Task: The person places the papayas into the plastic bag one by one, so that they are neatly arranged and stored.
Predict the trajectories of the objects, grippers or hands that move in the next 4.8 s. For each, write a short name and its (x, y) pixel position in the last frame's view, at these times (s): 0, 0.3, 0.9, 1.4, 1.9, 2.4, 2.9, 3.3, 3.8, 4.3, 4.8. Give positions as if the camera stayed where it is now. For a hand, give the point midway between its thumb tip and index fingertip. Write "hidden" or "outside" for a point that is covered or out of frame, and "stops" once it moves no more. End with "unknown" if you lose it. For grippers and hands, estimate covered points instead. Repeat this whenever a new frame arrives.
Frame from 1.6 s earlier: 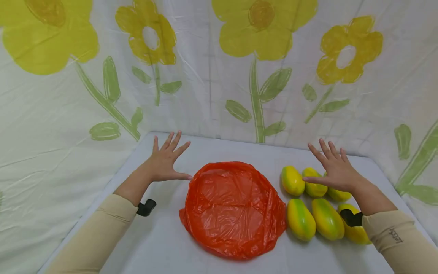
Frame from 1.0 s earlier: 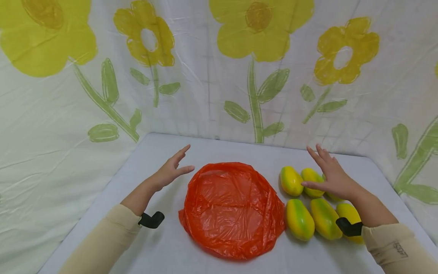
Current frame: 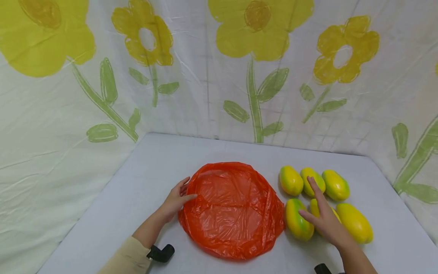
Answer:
yellow-green papaya: (298, 220) (298, 220) (296, 219) (294, 219) (292, 219) (292, 219) (292, 214) (280, 195) (248, 182) (224, 177) (206, 184)
right hand: (300, 191) (302, 196) (295, 198) (295, 200) (293, 203) (295, 203) (296, 198) (284, 181) (252, 168) (225, 165) (206, 172)

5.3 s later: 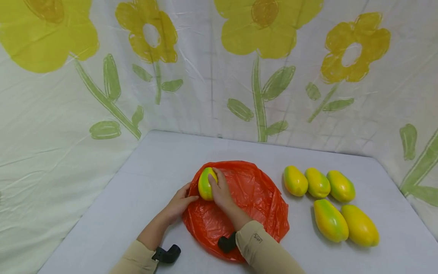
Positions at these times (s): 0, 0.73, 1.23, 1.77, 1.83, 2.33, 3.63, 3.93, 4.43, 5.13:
right hand: (208, 172) (208, 173) (211, 172) (231, 161) (233, 160) (260, 156) (303, 162) (302, 163) (296, 165) (295, 167)

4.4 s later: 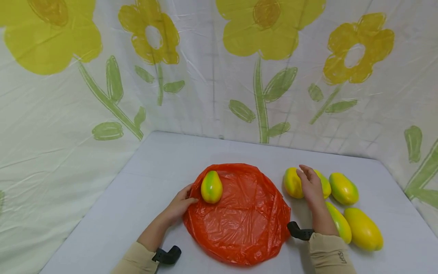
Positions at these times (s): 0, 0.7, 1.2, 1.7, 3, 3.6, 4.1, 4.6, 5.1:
yellow-green papaya: (293, 183) (289, 180) (289, 181) (289, 180) (275, 171) (244, 173) (233, 178) (230, 184) (229, 185)
right hand: (298, 167) (297, 169) (299, 171) (300, 172) (284, 161) (251, 163) (238, 167) (234, 172) (232, 174)

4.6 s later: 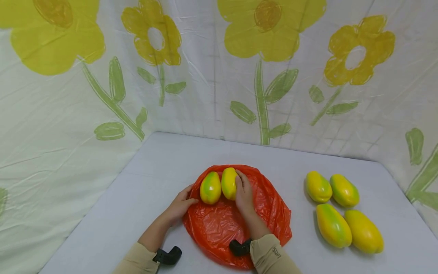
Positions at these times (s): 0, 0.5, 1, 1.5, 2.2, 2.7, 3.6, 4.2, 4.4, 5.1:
right hand: (234, 173) (232, 174) (232, 173) (251, 171) (285, 178) (319, 186) (328, 206) (323, 209) stops

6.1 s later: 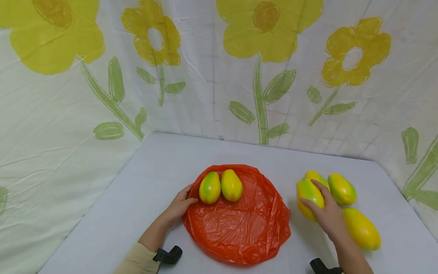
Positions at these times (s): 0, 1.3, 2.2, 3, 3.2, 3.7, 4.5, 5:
yellow-green papaya: (310, 199) (263, 177) (249, 178) (249, 182) (249, 182) stops
right hand: (305, 188) (258, 168) (244, 170) (242, 174) (243, 174) (245, 172) (269, 162) (293, 161)

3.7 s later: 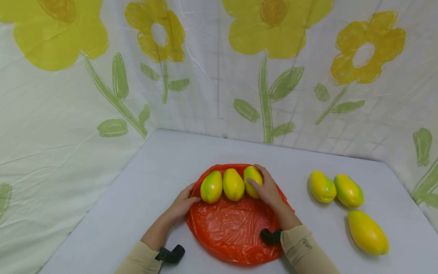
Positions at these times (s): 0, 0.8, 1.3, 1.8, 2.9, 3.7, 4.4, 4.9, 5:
yellow-green papaya: (322, 186) (322, 186) (322, 186) (322, 186) (316, 184) (314, 183) (313, 183) (315, 178) (314, 177)
right hand: (249, 171) (274, 162) (298, 161) (316, 163) (313, 175) (313, 177) (311, 178) (313, 175) (311, 174)

